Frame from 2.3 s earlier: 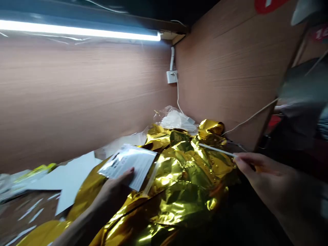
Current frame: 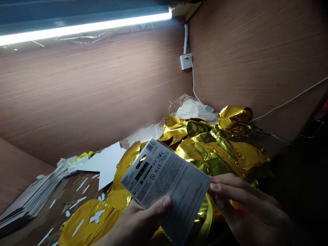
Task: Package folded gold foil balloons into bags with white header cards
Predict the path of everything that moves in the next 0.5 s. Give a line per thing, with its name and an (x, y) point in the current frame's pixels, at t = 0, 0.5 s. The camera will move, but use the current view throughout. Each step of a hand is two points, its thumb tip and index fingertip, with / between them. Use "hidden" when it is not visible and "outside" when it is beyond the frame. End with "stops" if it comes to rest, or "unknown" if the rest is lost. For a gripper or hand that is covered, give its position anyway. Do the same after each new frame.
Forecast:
clear bag with printed white header card: (167, 188) (174, 199)
left hand: (171, 198)/(180, 196) (174, 212)/(184, 203)
right hand: (219, 193)/(217, 191) (225, 208)/(227, 198)

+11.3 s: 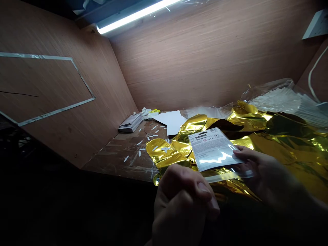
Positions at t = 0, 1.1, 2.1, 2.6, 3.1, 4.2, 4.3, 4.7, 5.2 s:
clear bag with printed white header card: (214, 151) (203, 136) (197, 135) (199, 138) (196, 141) (208, 148) (206, 147) (210, 147) (204, 142)
left hand: (186, 189)/(189, 183) (205, 147)/(207, 155) (206, 149)/(208, 156) (204, 152)/(201, 157) (197, 158)/(201, 157) (194, 161)/(198, 159) (194, 160)/(197, 158) (197, 162)/(197, 162) (206, 164)/(208, 161)
right hand: (231, 153)/(237, 151) (223, 149)/(220, 143) (213, 163)/(204, 167) (216, 163)/(213, 169) unknown

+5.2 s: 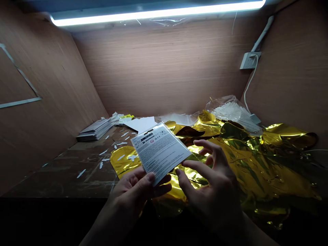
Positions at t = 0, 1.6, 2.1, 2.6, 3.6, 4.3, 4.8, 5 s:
clear bag with printed white header card: (160, 152) (159, 153) (155, 155) (150, 161) (151, 165) (149, 168) (151, 175) (154, 175)
thin white plastic straw: hidden hidden (192, 150) (188, 150) (189, 154) (185, 156) (183, 156) (186, 160)
left hand: (158, 174)/(163, 170) (157, 173)/(157, 170) (161, 174)/(154, 179) (153, 175)/(153, 170) (159, 163)/(149, 157) (158, 170)/(146, 157) (161, 172)/(147, 164) (162, 174)/(150, 164)

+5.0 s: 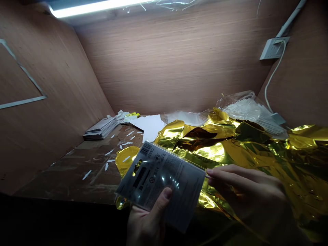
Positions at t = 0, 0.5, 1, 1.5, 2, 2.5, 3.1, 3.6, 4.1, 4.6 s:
clear bag with printed white header card: (163, 185) (163, 182) (169, 185) (172, 189) (167, 180) (162, 176) (166, 173) (166, 174) (171, 177) (172, 178)
thin white plastic straw: (202, 172) (206, 170) (206, 172) (207, 178) (204, 172) (198, 163) (201, 171) (203, 181) (210, 177) hidden
left hand: (173, 187)/(157, 170) (172, 186)/(162, 169) (175, 186)/(164, 171) (176, 193)/(166, 175) (170, 178)/(162, 165) (168, 175)/(159, 164) (167, 171)/(160, 162) (162, 170)/(161, 164) (170, 172)/(167, 165) (172, 174)/(169, 166)
right hand: (215, 178)/(209, 176) (219, 179)/(216, 175) (214, 177)/(211, 177) (216, 184)/(209, 179) (207, 196)/(196, 192) (203, 186)/(192, 181) (198, 196)/(193, 201) (197, 205)/(193, 209) (197, 189)/(188, 196) (187, 189)/(183, 176)

